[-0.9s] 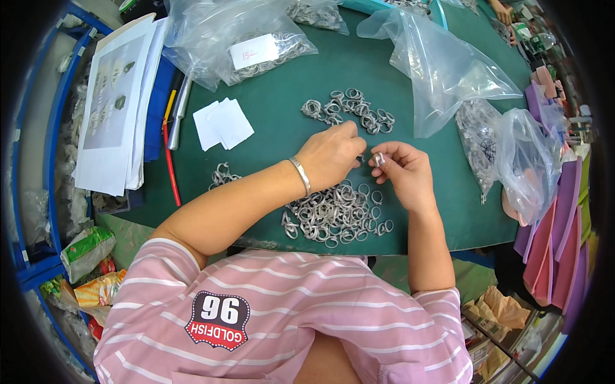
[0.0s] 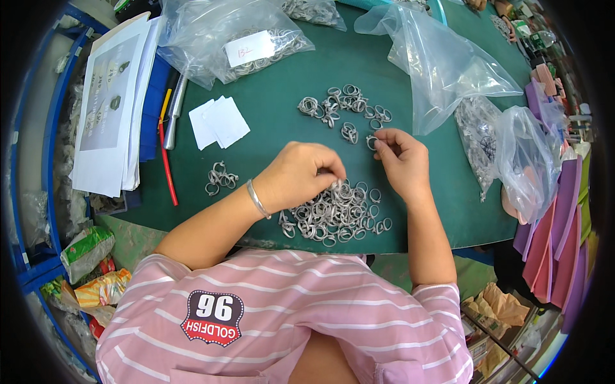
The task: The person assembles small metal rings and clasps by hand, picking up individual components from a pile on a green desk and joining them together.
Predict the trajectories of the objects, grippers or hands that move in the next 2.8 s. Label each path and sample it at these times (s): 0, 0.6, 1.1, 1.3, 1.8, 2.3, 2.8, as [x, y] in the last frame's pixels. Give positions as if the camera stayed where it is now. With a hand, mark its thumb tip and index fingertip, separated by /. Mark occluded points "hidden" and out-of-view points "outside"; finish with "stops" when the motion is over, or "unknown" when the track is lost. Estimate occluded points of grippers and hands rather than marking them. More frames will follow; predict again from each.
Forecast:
small bunch of silver metal rings: [372, 143] [354, 138] [351, 142] [350, 137] [349, 137] [353, 152] [339, 191]
left hand: [335, 176]/[338, 173] [340, 144]/[354, 129] [338, 148]/[340, 141] [341, 142]/[341, 136] [338, 141]/[336, 137] [343, 161]/[335, 157] [325, 204]/[323, 195]
right hand: [376, 143]/[376, 135] [359, 146]/[362, 135] [364, 140]/[364, 135] [362, 137]/[362, 132] [360, 137]/[359, 130] [358, 151]/[360, 142] [345, 203]/[352, 196]

